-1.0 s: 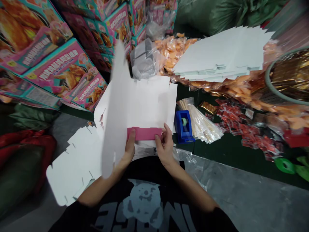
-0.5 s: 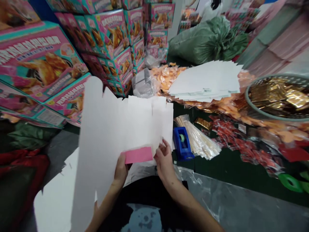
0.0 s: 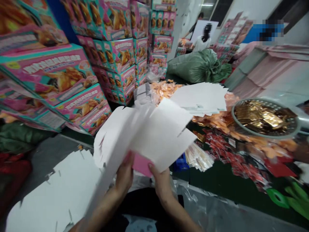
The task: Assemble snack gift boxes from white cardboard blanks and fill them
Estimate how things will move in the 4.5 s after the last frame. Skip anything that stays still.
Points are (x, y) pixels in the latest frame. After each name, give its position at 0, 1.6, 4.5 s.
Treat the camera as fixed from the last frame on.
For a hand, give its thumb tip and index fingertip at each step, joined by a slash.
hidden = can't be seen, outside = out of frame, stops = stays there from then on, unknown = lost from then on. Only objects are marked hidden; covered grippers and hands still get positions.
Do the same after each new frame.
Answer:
pink and white cardboard gift box: (147, 139) (142, 146) (145, 135)
right hand: (148, 163)/(153, 155) (175, 160)/(169, 148) unknown

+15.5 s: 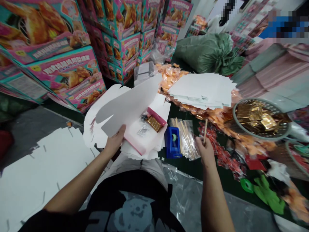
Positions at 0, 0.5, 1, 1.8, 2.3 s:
pink and white cardboard gift box: (141, 127) (141, 128) (140, 127) (137, 123) (128, 128)
wooden sticks in clear wrapper: (205, 131) (203, 135) (149, 147) (137, 141) (129, 135)
left hand: (124, 125)/(122, 125) (125, 125)/(124, 123) (124, 126)/(123, 124) (121, 124)/(120, 121) (108, 120)/(107, 122)
right hand: (197, 137)/(198, 139) (194, 132)/(190, 131) (147, 135)/(146, 137) (139, 139)/(139, 141) (165, 93)/(162, 93)

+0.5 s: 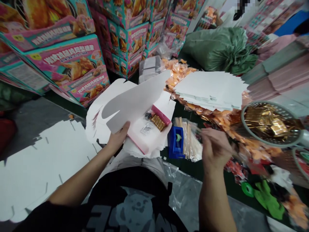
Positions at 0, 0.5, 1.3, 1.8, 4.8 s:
pink and white cardboard gift box: (145, 126) (144, 125) (140, 121) (130, 125) hidden
wooden sticks in clear wrapper: (212, 139) (151, 146) (140, 139) (132, 132) (132, 132)
left hand: (128, 122)/(127, 120) (128, 123)/(126, 121) (124, 121)/(122, 118) (111, 116)/(110, 118) unknown
right hand: (202, 134)/(197, 133) (150, 134)/(149, 135) (142, 137)/(141, 139) (170, 90)/(167, 90) (259, 147)/(263, 149)

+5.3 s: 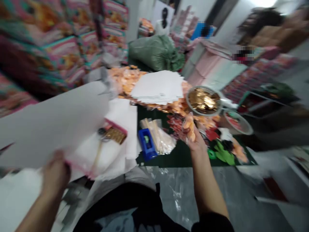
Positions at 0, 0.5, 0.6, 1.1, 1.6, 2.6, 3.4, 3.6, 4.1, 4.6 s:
pink and white cardboard gift box: hidden (97, 145) (95, 146) (91, 152) (90, 150) (87, 145) (92, 146) (94, 143) (90, 139) (89, 145)
wrapped orange snacks: (190, 128) (85, 163) (84, 163) (74, 168) (69, 165) (69, 165) hidden hidden hidden hidden
silver foil tray: hidden hidden hidden hidden hidden (95, 140) (86, 157) (84, 159) (81, 156) (81, 156)
right hand: (191, 122)/(187, 124) (86, 159)/(87, 145) (88, 160)/(86, 144) (98, 149)/(93, 147) (110, 91)/(110, 88) (114, 138)/(103, 131) (89, 172)/(78, 170) (87, 173)/(77, 163) (117, 107)/(118, 102) (116, 131)/(113, 124)

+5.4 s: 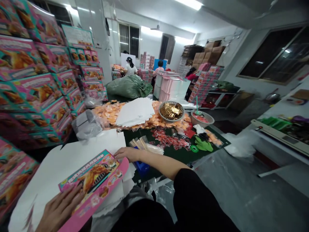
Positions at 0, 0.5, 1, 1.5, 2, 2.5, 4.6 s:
pink and white cardboard gift box: (94, 184) (92, 167) (93, 167) (91, 168) (90, 169) (91, 169) (98, 165)
left hand: (73, 212)/(83, 192) (71, 188)/(70, 185) (73, 186)/(74, 180) (46, 185)/(54, 177) (57, 185)/(64, 183) (65, 182)/(67, 176) (94, 180)/(94, 172)
right hand: (120, 164)/(114, 161) (112, 142)/(113, 143) (114, 144)/(108, 141) (111, 158)/(111, 150) (110, 158)/(111, 150) (104, 152)/(104, 149) (147, 168)/(148, 168)

